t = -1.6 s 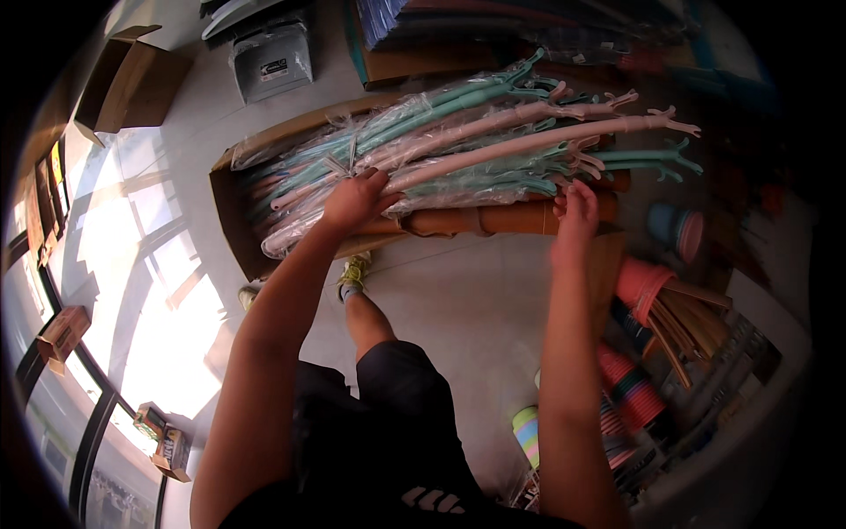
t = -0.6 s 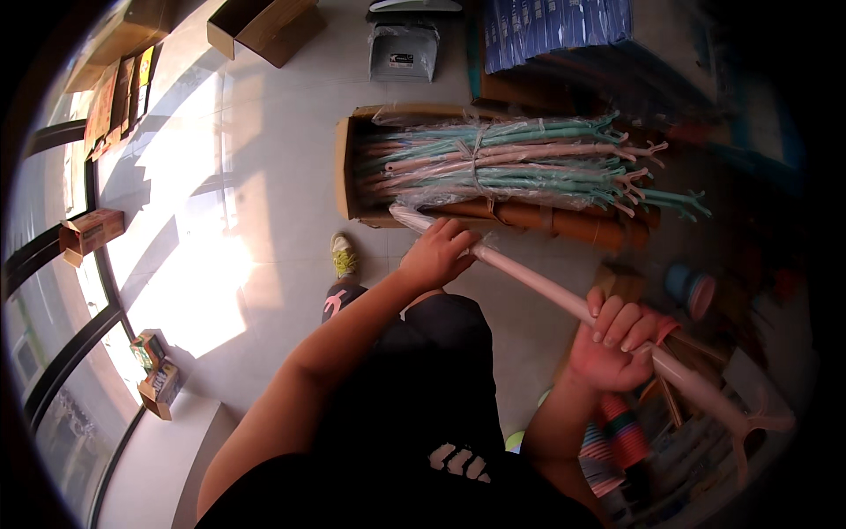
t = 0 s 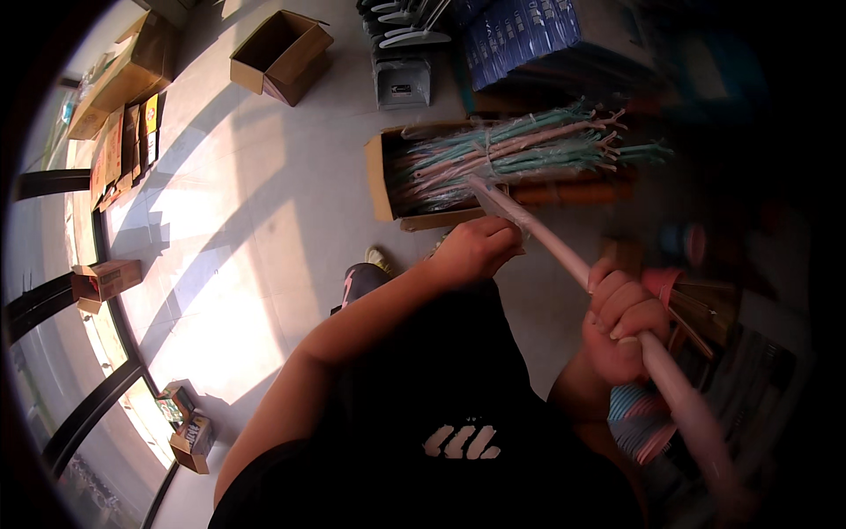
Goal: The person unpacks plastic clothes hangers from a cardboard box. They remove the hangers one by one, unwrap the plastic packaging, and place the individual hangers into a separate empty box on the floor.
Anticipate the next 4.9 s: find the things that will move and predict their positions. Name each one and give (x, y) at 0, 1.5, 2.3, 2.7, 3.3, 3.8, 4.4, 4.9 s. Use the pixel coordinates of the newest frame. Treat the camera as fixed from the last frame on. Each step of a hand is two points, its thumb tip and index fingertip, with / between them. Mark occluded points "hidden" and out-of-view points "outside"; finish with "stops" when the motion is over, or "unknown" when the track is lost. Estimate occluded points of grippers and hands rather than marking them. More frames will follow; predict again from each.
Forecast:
pink forked hanger poles in plastic sleeve: (562, 253) (634, 183) (380, 248) (365, 256) (375, 237) (372, 217) (350, 218) (363, 214)
left hand: (516, 254)/(516, 242) (543, 202)/(534, 143) (363, 255)/(359, 233) (331, 242)/(315, 226) (330, 233)/(338, 238) (338, 249)/(335, 238) (365, 281)/(374, 273) (380, 290)/(397, 276)
right hand: (628, 343)/(622, 330) (786, 191)/(769, 213) (332, 255)/(328, 221) (318, 264)/(330, 243) (329, 234)/(319, 180) (338, 233)/(327, 198) (327, 235)/(312, 205) (337, 223)/(336, 187)

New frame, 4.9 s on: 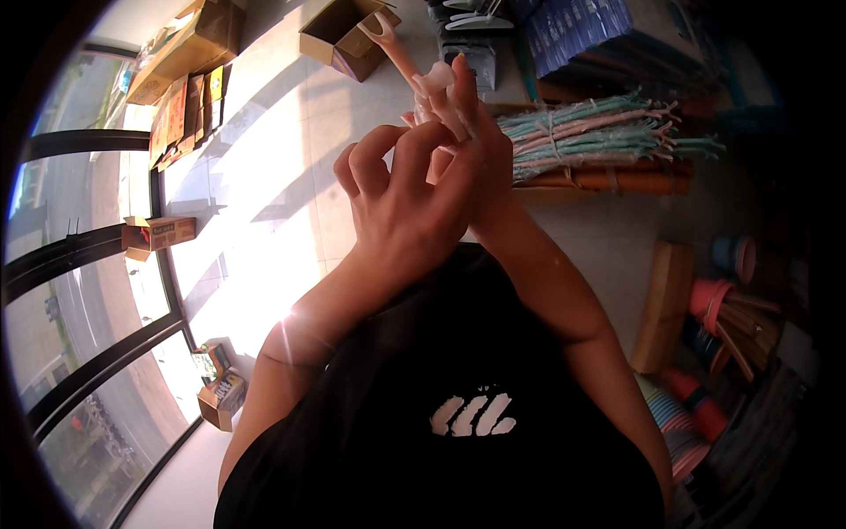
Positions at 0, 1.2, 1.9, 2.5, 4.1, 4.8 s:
pink forked hanger poles in plastic sleeve: (440, 101) (465, 151) (451, 161) (446, 170) (400, 184) (400, 196)
left hand: (451, 177)/(469, 152) (409, 137)/(416, 127) (404, 149)/(388, 136) (380, 165)/(396, 127) (405, 176)/(409, 154) (389, 180)/(413, 157)
right hand: (413, 121)/(419, 71) (431, 165)/(419, 133) (446, 178)/(440, 146) (453, 180)/(452, 172) (406, 182)/(391, 174) (403, 192)/(390, 185)

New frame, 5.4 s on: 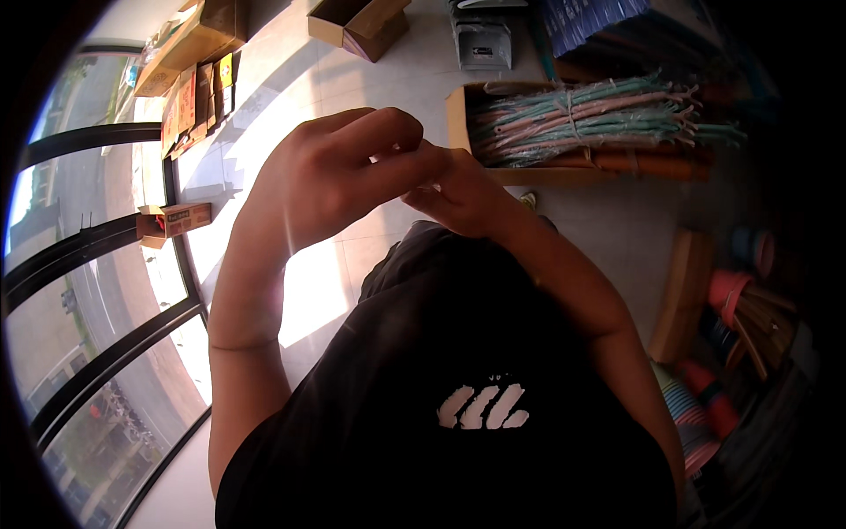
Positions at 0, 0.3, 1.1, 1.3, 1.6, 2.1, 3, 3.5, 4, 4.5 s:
pink forked hanger poles in plastic sleeve: (420, 188) (404, 156) (412, 160) (400, 168) (434, 158) (485, 65) (460, 87) (425, 155) (418, 172) (388, 173)
left hand: (398, 161)/(431, 148) (395, 125)/(406, 106) (394, 169)/(390, 160) (388, 171)/(380, 165) (408, 164)/(397, 153) (467, 144)/(451, 103) (473, 135)/(469, 117) (431, 163)/(427, 153) (427, 178)/(421, 165) (400, 172)/(397, 162)
right hand: (399, 191)/(389, 163) (410, 158)/(403, 138) (388, 160)/(388, 156) (394, 161)/(384, 152) (399, 160)/(388, 139) (613, 67)/outside (430, 100)/(427, 68) (422, 165)/(415, 142) (429, 177)/(426, 162) (476, 171)/(476, 152)

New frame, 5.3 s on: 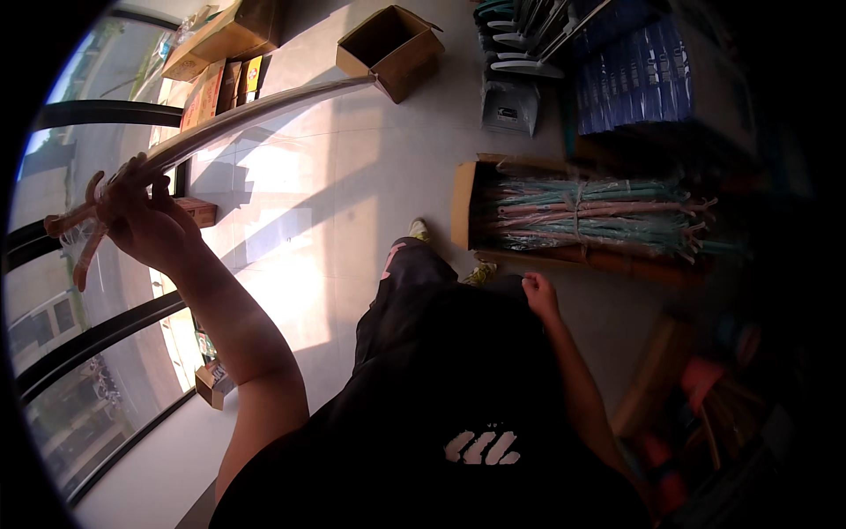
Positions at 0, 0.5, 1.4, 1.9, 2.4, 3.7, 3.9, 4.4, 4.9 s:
pink forked hanger poles in plastic sleeve: (225, 124) (320, 42) (299, 95) (303, 143) (314, 184) (330, 156) (327, 100) stops
small open cardboard box: (390, 53) (390, 53) (404, 82) (399, 126) (406, 156) stops
left hand: (125, 175)/(124, 163) (291, 14)/(292, 9) (262, 58)/(267, 55) (272, 111)/(271, 109) (289, 156)/(286, 150) (294, 150)/(285, 135) (294, 163)/(284, 153) (338, 225)/(333, 223) (419, 269)/(412, 260)
right hand: (525, 280)/(527, 275) (468, 206)/(473, 204) (412, 108)/(415, 109) (410, 159)/(413, 160) (420, 195)/(422, 194) (428, 283)/(442, 280) (436, 297)/(448, 296) (479, 305)/(490, 303) (596, 287)/(598, 291)

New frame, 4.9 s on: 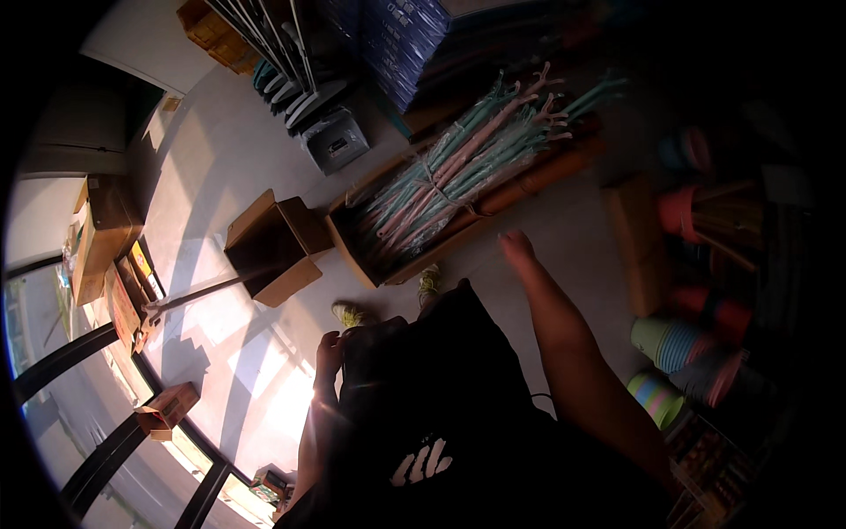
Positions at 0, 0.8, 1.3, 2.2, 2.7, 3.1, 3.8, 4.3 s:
left hand: (343, 338)/(335, 333) (371, 382)/(364, 383) (367, 378)/(359, 378) (374, 373)/(366, 373) (400, 286)/(392, 285) (438, 192)/(430, 196) (431, 198)/(429, 200) (434, 203)/(431, 206)
right hand: (496, 235)/(504, 235) (503, 143)/(520, 149) (509, 145)/(518, 149) (541, 114)/(549, 117) (531, 131)/(544, 132) stops

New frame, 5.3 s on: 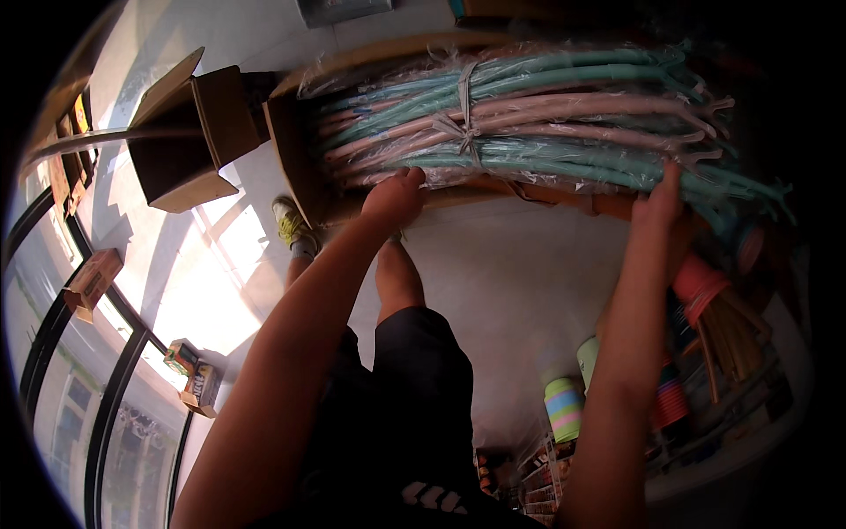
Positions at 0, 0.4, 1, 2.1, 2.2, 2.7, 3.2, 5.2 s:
teal forked hanger poles in plastic sleeve: (545, 157) (554, 157) (565, 158) (594, 160) (589, 156) (573, 153) (587, 155) hidden
left hand: (417, 191)/(411, 185) (341, 281)/(337, 276) (357, 263)/(355, 257) (350, 274)/(345, 271) (352, 277)/(348, 274) (355, 274)/(351, 271) (349, 275)/(345, 272) (305, 342)/(299, 316)
right hand: (670, 158)/(674, 158) (684, 160)/(684, 172) (728, 179)/(714, 184) (705, 163)/(700, 171) (689, 169)/(686, 183) (589, 156)/(595, 163) (680, 168)/(685, 179) unknown

